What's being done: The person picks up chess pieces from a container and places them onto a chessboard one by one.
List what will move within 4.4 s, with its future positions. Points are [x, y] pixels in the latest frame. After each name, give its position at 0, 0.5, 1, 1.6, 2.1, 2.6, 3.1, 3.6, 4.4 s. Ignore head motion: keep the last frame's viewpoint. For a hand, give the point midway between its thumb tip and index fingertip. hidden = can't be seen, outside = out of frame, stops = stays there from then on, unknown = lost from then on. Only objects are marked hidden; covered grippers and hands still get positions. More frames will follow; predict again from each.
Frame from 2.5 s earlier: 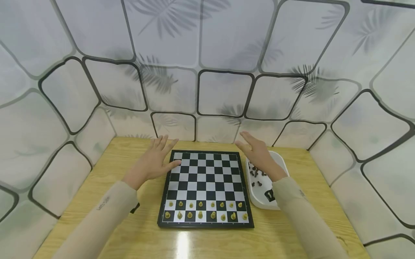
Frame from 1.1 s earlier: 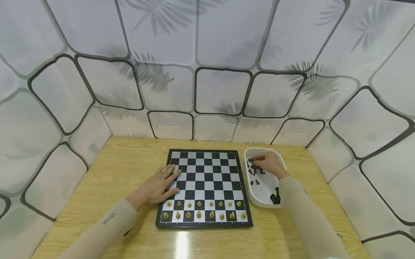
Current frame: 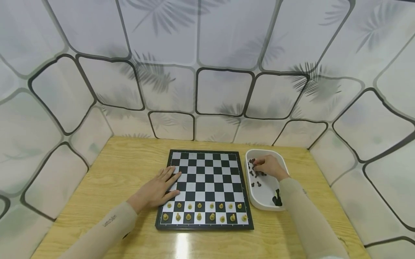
dark brown chess piece: [253, 163] [251, 161] [242, 154] [235, 154] stops
right hand: [254, 167] [252, 158] [242, 153] [234, 152] [233, 153] [232, 153] [232, 154] [237, 146] [254, 151]

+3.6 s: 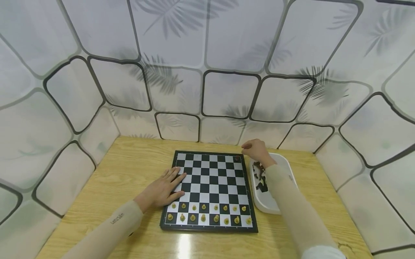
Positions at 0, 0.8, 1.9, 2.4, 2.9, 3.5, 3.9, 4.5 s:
dark brown chess piece: hidden hidden hidden hidden [255, 165] [257, 160] [259, 155] [254, 148]
right hand: [242, 149] [259, 154] [256, 160] [254, 164] [254, 166] [256, 161] [257, 156] [252, 149]

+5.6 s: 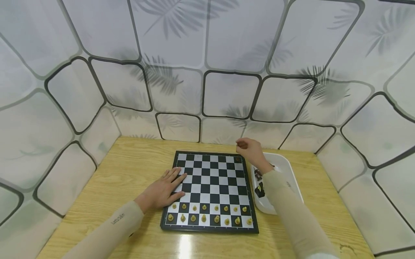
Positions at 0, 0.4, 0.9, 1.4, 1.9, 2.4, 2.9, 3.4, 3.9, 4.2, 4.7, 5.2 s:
dark brown chess piece: [239, 145] [234, 146] [232, 151] [232, 153] [230, 155] stops
right hand: [236, 145] [231, 146] [230, 151] [231, 155] [229, 156] [236, 147] [258, 149] [267, 158] [268, 165] [268, 168] [268, 166] [266, 161]

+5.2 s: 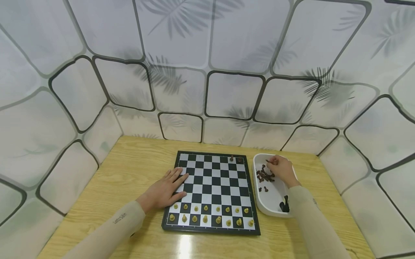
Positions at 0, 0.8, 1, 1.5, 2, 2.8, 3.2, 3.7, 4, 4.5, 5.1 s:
dark brown chess piece: [268, 161] [256, 151] [252, 148] [241, 146] [234, 147] [227, 152] [226, 155] [223, 157] stops
right hand: [268, 163] [254, 153] [250, 149] [237, 148] [231, 146] [225, 153] [224, 156] [222, 157] [222, 156] [240, 149] [259, 161]

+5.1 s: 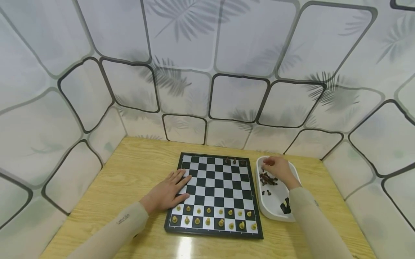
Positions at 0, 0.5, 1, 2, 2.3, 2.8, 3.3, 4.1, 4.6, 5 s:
dark brown chess piece: hidden hidden [263, 175] [265, 159] [264, 156] [257, 153] [247, 150] [218, 152] [207, 154] [205, 154]
right hand: [262, 164] [262, 173] [262, 175] [263, 158] [262, 157] [256, 152] [243, 151] [214, 155] [204, 157] [201, 157]

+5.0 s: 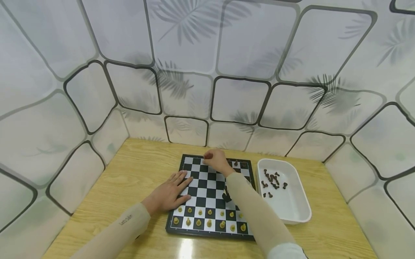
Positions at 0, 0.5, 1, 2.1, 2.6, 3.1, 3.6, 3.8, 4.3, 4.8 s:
dark brown chess piece: [207, 156] [206, 157] [200, 158] [198, 159] stops
right hand: [203, 159] [203, 160] [198, 159] [197, 159] [212, 151] [248, 154] [266, 161] [267, 164] [266, 168] [265, 170]

